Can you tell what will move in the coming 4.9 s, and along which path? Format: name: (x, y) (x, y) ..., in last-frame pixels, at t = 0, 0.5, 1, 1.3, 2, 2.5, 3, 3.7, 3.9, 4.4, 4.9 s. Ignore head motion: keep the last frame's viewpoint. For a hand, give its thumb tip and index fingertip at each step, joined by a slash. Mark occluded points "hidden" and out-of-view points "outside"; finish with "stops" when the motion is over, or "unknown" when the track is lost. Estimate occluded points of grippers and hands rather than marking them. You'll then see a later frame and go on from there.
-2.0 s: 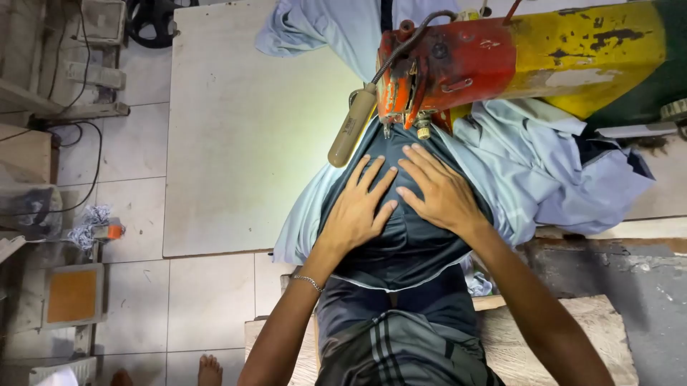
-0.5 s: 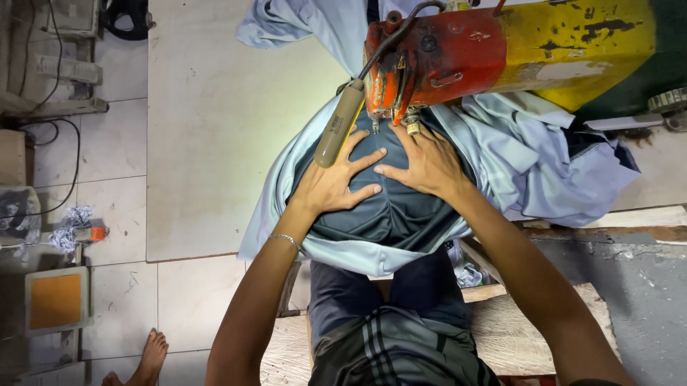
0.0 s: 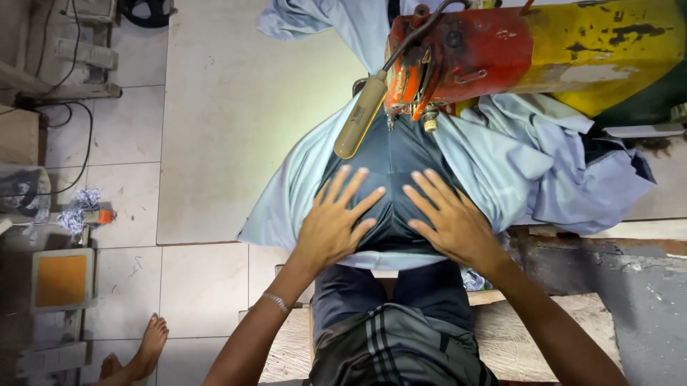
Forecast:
dark teal and light blue garment: (386, 182) (389, 179) (392, 177) (393, 168) (390, 154) (386, 150) (384, 151) (382, 165) stops
left hand: (373, 222)/(384, 191) (387, 197)/(392, 170) (390, 197)/(393, 170) (385, 180)/(390, 155) (381, 166)/(386, 140) (382, 161)/(387, 133) (380, 158)/(382, 130) (383, 211)/(395, 193) (373, 186)/(387, 164) (390, 159)/(387, 150) (392, 173)/(391, 149)
right hand: (411, 221)/(405, 189) (404, 189)/(399, 162) (403, 191)/(399, 161) (400, 178)/(399, 145) (404, 164)/(396, 134) (407, 157)/(399, 129) (406, 152)/(399, 123) (415, 198)/(405, 187) (405, 166)/(390, 152) (400, 165)/(391, 151) (402, 170)/(395, 157)

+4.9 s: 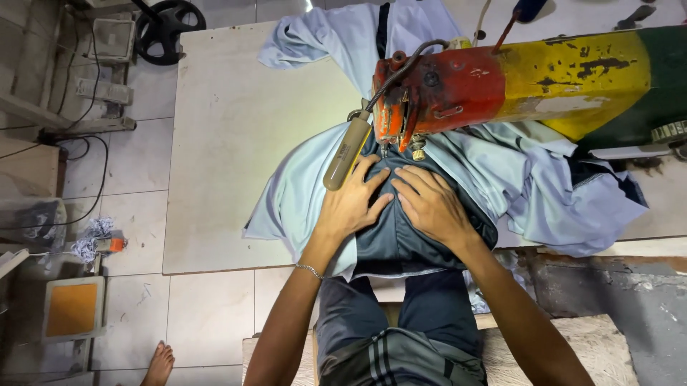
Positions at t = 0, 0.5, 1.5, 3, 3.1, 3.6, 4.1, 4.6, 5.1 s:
left hand: (391, 196)/(389, 174) (393, 203)/(392, 174) (391, 194)/(393, 214) (374, 195)/(386, 173) (375, 196)/(387, 172) (376, 194)/(386, 173) (391, 199)/(396, 182) (399, 250)/(400, 224) (388, 206)/(392, 180)
right hand: (400, 193)/(392, 181) (405, 192)/(392, 179) (390, 206)/(393, 187) (397, 190)/(392, 169) (398, 189)/(392, 169) (399, 184)/(394, 161) (408, 181)/(393, 164) (405, 217)/(396, 207) (407, 195)/(405, 167)

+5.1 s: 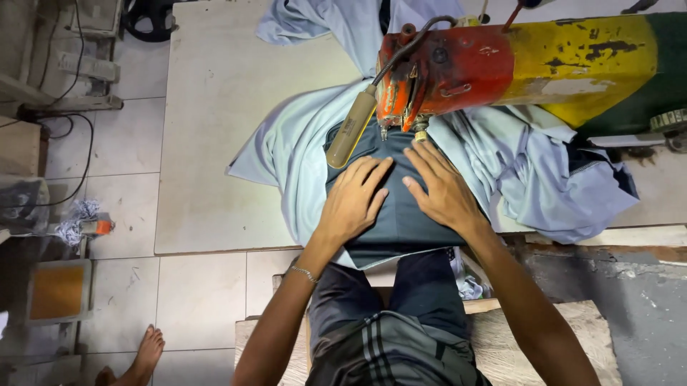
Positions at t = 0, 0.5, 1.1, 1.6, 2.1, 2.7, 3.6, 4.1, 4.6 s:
dark teal and light blue garment: (376, 166) (378, 162) (377, 160) (377, 151) (363, 159) (362, 158) (365, 157) (365, 154) (362, 145)
left hand: (386, 189)/(391, 163) (379, 196)/(394, 173) (379, 193)/(393, 168) (376, 178)/(393, 152) (388, 249)/(393, 211) (391, 193)/(397, 169) (389, 222)/(394, 186) (386, 218)/(395, 186) (387, 199)/(396, 168)
right hand: (405, 179)/(404, 151) (392, 196)/(405, 149) (388, 197)/(404, 145) (389, 179)/(404, 126) (394, 222)/(393, 185) (403, 170)/(394, 154) (389, 219)/(390, 175) (388, 217)/(399, 161) (393, 200)/(404, 143)

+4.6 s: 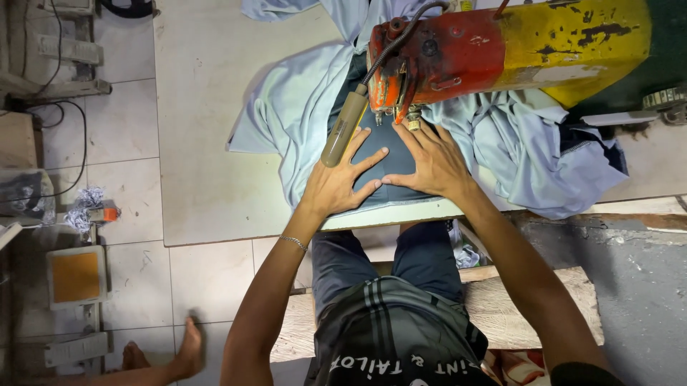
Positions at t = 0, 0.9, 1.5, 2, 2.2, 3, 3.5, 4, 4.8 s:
dark teal and light blue garment: (354, 129) (341, 125) (342, 126) (357, 130) (351, 130) (335, 117) (347, 119) (342, 113) (343, 125)
crumpled pale blue garment with dark panel: (558, 161) (558, 161) (558, 161) (562, 167) (577, 152) (585, 176) (585, 176) (597, 173) hidden
left hand: (380, 182)/(388, 151) (382, 177)/(387, 169) (377, 185)/(379, 183) (381, 186)/(382, 185) (380, 186)/(380, 185) (374, 185)/(375, 184) (382, 186)/(382, 185) (354, 183)/(354, 165) (327, 182)/(320, 160)
right hand: (386, 181)/(395, 124) (391, 162)/(392, 164) (465, 151)/(481, 146) (514, 148)/(522, 117) (617, 150)/(627, 113) (436, 106)/(440, 94) (476, 109)/(478, 96) (466, 121)/(469, 102) unknown

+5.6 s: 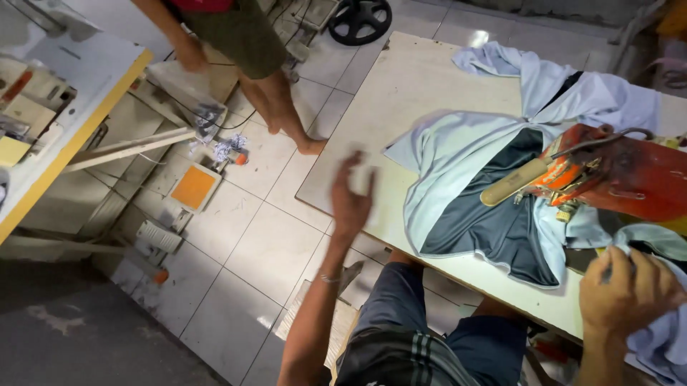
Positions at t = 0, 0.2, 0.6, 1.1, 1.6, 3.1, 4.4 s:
crumpled pale blue garment with dark panel: (657, 300) outside stops
metal tweezers: hidden hidden hidden hidden hidden (366, 169) outside
left hand: (372, 172)/(363, 159) (479, 217)/(484, 200) (485, 233)/(484, 208) (492, 226)/(494, 203) (496, 228)/(503, 206) (496, 237)/(497, 236) (512, 249)/(505, 216)
right hand: (618, 246)/(610, 251) (578, 229)/(575, 225) (598, 246)/(638, 226) (616, 183)/(628, 185) (623, 208)/(636, 212) (543, 237)/(538, 234) outside

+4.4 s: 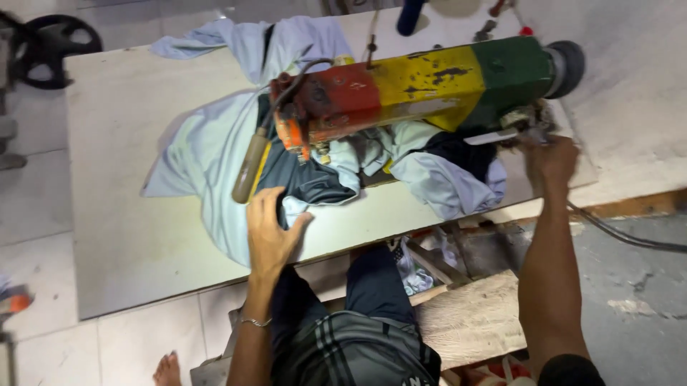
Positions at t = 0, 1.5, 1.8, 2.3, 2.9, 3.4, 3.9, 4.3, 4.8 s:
dark teal and light blue garment: (263, 155) (248, 164) stops
metal tweezers: (534, 137) (492, 164) (492, 164) (492, 164) (492, 164) (492, 164) (492, 164) hidden hidden
left hand: (310, 213)/(286, 191) (297, 221)/(289, 198) (293, 221)/(286, 197) stops
right hand: (525, 140)/(541, 146) (298, 220)/(303, 213) (298, 220)/(301, 213) (299, 217)/(302, 210) (301, 223)/(303, 215) (291, 215)/(294, 211) (309, 211)/(304, 216) (299, 214)/(302, 205) (297, 214)/(299, 205)

